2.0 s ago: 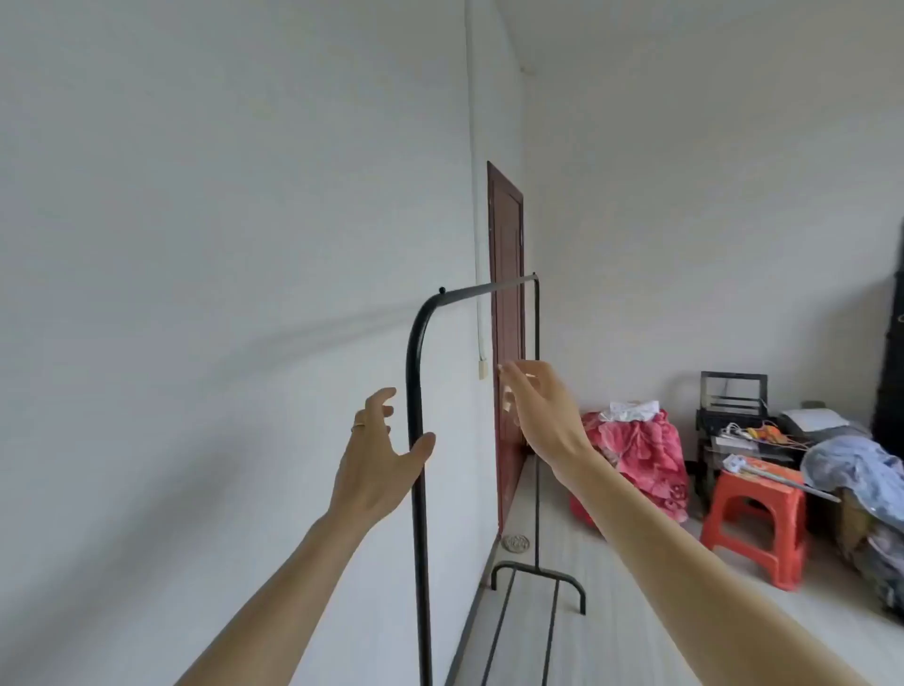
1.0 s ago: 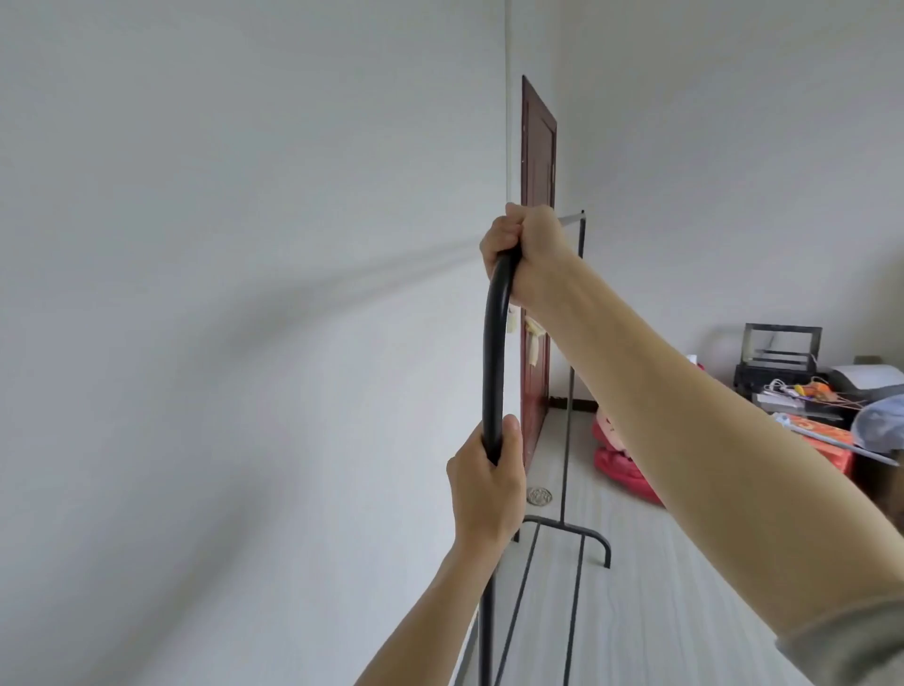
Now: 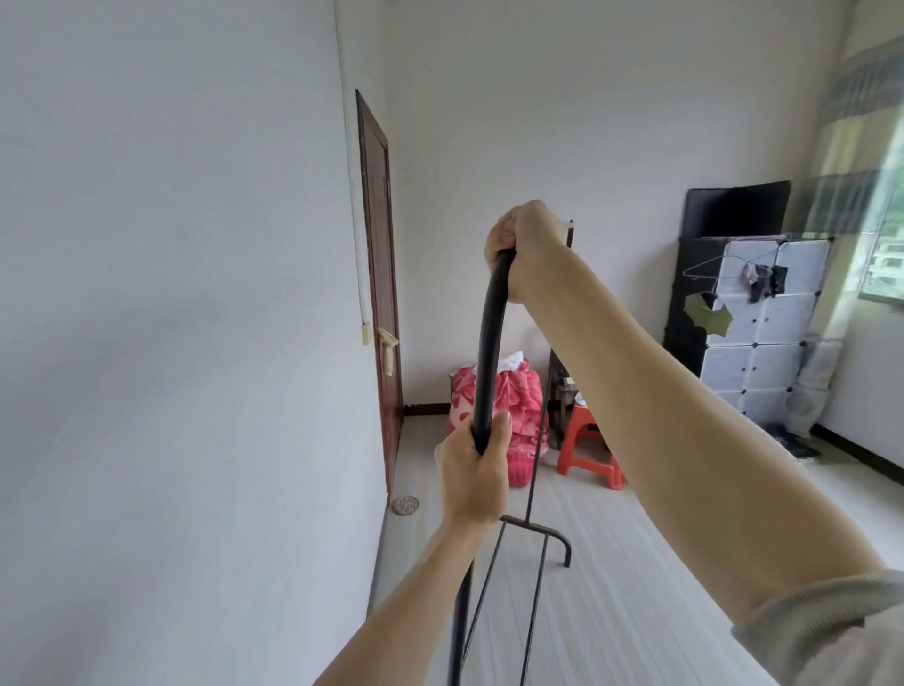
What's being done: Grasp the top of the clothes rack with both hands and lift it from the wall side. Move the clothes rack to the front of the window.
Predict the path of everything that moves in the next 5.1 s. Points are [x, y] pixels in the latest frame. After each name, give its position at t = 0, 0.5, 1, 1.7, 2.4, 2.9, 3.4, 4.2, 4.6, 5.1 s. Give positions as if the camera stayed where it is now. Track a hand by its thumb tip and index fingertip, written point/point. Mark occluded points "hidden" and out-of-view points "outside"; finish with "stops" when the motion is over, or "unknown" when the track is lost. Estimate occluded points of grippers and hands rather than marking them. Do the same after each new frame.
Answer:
black metal clothes rack: [483, 403] [575, 376] [604, 353] [607, 327] [698, 317] [740, 341] [768, 357] [877, 351] outside outside
left hand: [503, 410]/[496, 456] [591, 381]/[583, 418] [619, 355]/[612, 383] [620, 341]/[610, 357] [716, 324]/[700, 339] [750, 366]/[729, 382] [781, 393]/[749, 388] [888, 375]/[861, 378] outside/[898, 367] outside
right hand: [509, 223]/[518, 219] [619, 226]/[624, 219] [651, 231]/[650, 224] [650, 236]/[642, 228] [732, 225]/[729, 231] [774, 231]/[761, 240] [783, 255]/[772, 276] [899, 260]/[895, 273] outside outside

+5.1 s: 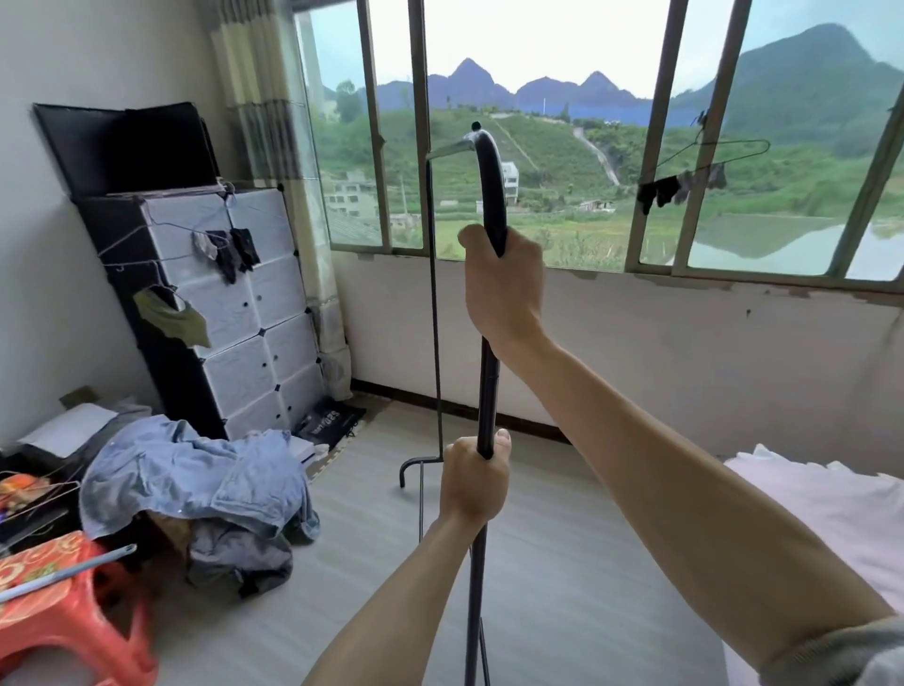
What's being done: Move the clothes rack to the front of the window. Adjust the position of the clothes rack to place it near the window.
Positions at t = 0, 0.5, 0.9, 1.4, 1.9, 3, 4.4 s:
black metal clothes rack: [487, 403] [537, 342] [520, 308] [523, 282] [554, 261] [564, 276] [385, 258]
left hand: [501, 432]/[483, 472] [539, 365]/[538, 393] [521, 328]/[526, 350] [523, 297]/[533, 313] [554, 271]/[564, 287] [558, 334]/[558, 335] [378, 297]/[379, 298]
right hand: [468, 239]/[491, 265] [524, 219]/[551, 232] [509, 205]/[528, 215] [516, 195]/[523, 204] [551, 189]/[565, 195] [574, 294]/[573, 294] [407, 278]/[407, 276]

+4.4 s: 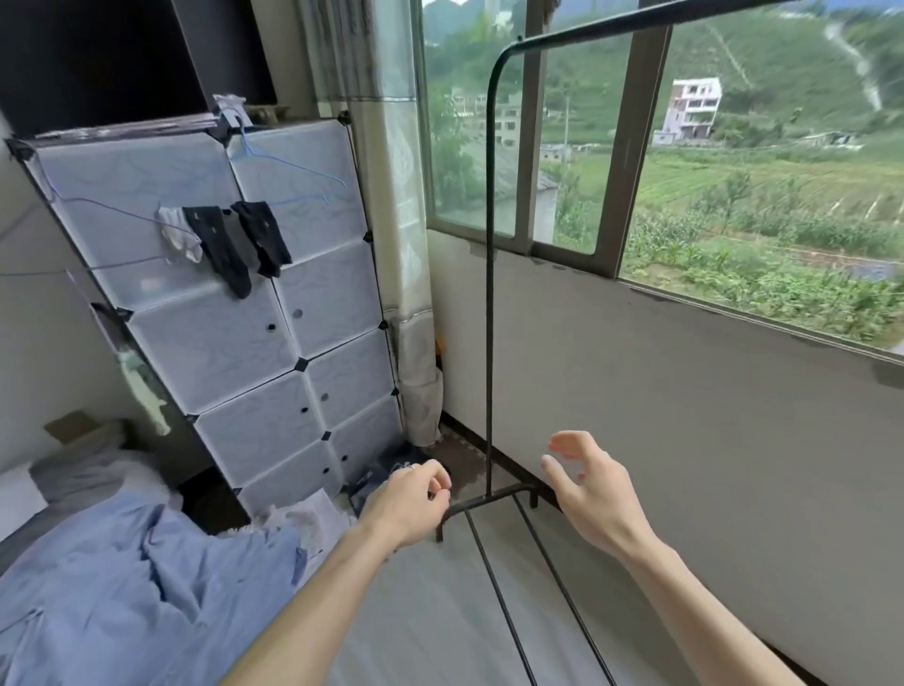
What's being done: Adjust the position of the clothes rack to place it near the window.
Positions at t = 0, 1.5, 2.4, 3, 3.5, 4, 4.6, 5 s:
black metal clothes rack: [490, 368] [470, 224] [454, 216] [466, 249] [536, 409] [536, 409] [536, 409] outside
left hand: [446, 488]/[450, 486] [486, 279]/[484, 281] [469, 263]/[466, 265] [465, 278]/[462, 270] [563, 365]/[572, 368] outside outside outside
right hand: [545, 461]/[548, 444] [477, 138]/[474, 156] [456, 135]/[454, 149] [464, 177]/[467, 177] [591, 379]/[597, 375] outside outside outside

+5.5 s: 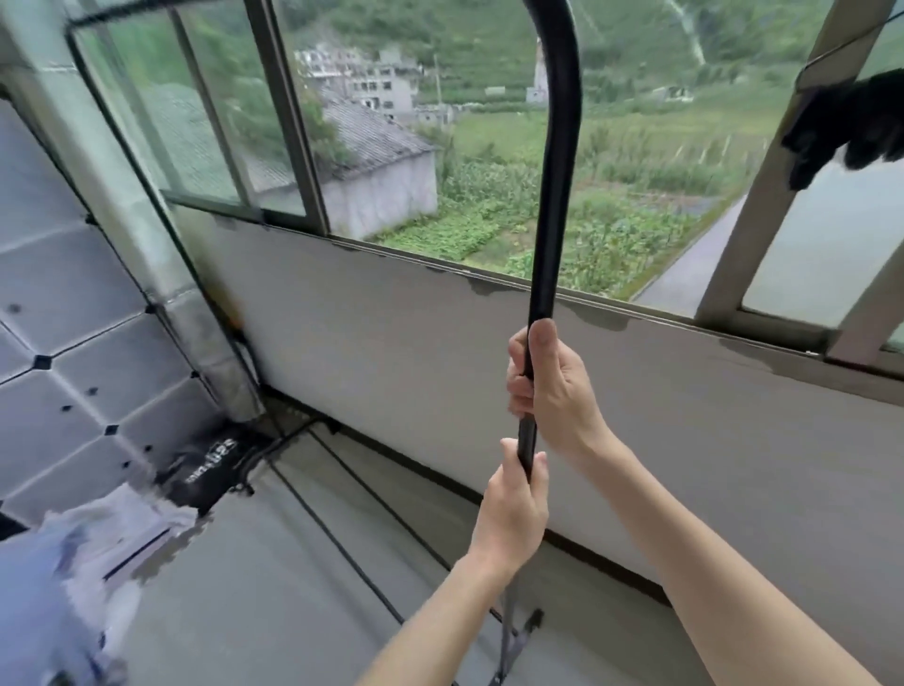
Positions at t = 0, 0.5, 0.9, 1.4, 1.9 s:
black metal clothes rack: [528, 431] [527, 401] [550, 332] [571, 286] [553, 301]
left hand: [539, 455]/[526, 466] [543, 428]/[514, 430] [550, 363]/[515, 353] [568, 314]/[544, 327] [561, 346]/[537, 355]
right hand: [540, 320]/[521, 365] [544, 279]/[525, 335] [567, 217]/[542, 272] [590, 187]/[568, 230] [566, 226]/[557, 257]

